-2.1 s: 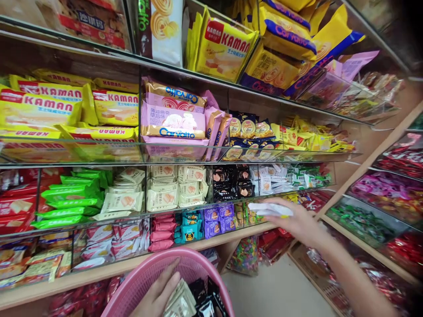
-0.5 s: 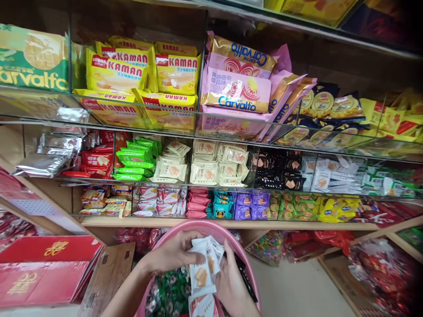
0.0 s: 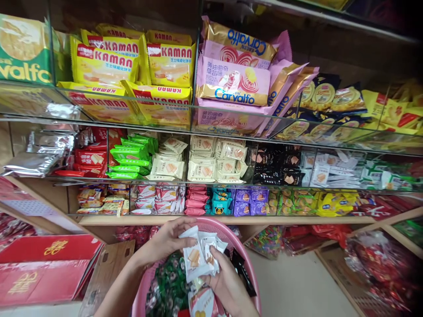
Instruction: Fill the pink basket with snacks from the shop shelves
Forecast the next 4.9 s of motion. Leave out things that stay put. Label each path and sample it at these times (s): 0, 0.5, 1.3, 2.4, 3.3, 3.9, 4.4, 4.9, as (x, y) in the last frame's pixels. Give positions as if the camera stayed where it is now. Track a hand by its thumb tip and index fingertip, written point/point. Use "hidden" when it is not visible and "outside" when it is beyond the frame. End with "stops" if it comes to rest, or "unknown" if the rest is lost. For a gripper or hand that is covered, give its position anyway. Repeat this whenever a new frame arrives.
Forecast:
bunch of white biscuit packets: (200, 253) (205, 258) (208, 247) (195, 240) stops
left hand: (197, 243)/(199, 224) (209, 247)/(208, 232) (208, 256)/(203, 228) (195, 249)/(196, 229) unknown
right hand: (212, 247)/(205, 245) (212, 248)/(201, 245) (222, 243)/(206, 236) (263, 241)/(247, 230) (235, 246)/(231, 236) (225, 249)/(222, 240) (225, 253)/(221, 243) (223, 254)/(220, 244)

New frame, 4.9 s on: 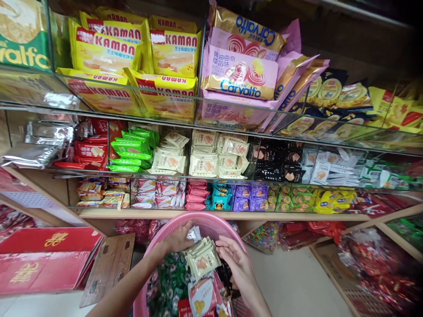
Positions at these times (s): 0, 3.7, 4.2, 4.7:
bunch of white biscuit packets: (194, 234) hidden hidden (234, 230)
white biscuit packet: hidden (343, 151) (354, 153) (310, 211)
right hand: (223, 247)/(220, 237) (353, 142)/(347, 145) (360, 151)/(359, 152) (324, 218)/(314, 207)

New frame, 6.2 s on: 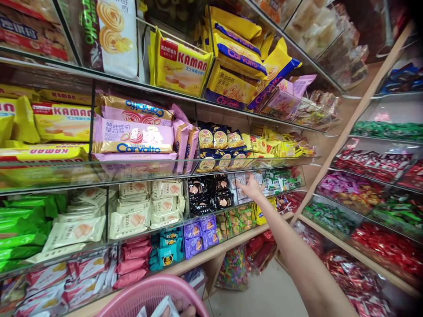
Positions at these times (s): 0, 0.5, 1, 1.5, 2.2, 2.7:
white biscuit packet: (242, 180) (244, 178) (258, 199) outside outside outside
right hand: (236, 181)/(245, 175) (239, 177)/(247, 172) (256, 197)/(262, 190) outside/(171, 294) outside/(183, 299) outside/(202, 298)

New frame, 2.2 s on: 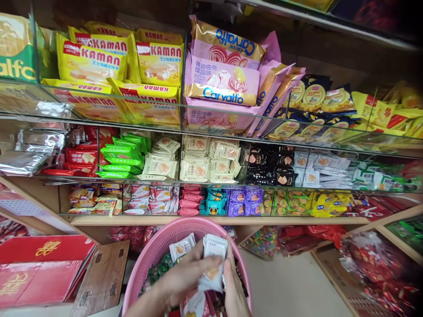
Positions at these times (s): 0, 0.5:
white biscuit packet: (213, 264) (185, 242)
white biscuit packet: (213, 262) (185, 241)
white biscuit packet: (213, 261) (185, 240)
left hand: (220, 256)/(222, 239) (189, 249)/(188, 240)
right hand: (229, 258)/(227, 239) (251, 260)/(243, 245)

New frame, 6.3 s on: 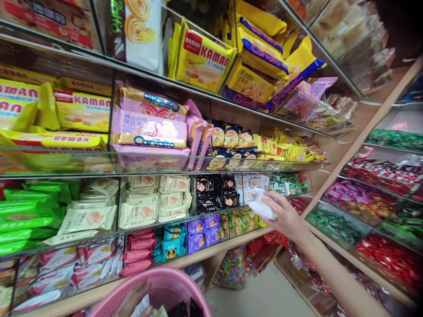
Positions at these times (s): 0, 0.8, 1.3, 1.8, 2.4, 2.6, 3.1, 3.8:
bunch of white biscuit packets: (262, 204) (159, 308) outside outside outside outside outside outside
right hand: (264, 214)/(262, 199) outside/(184, 277) outside/(162, 301) outside/(185, 283) (176, 309)/(181, 279) (171, 311)/(157, 306) outside (188, 296)/(180, 293)

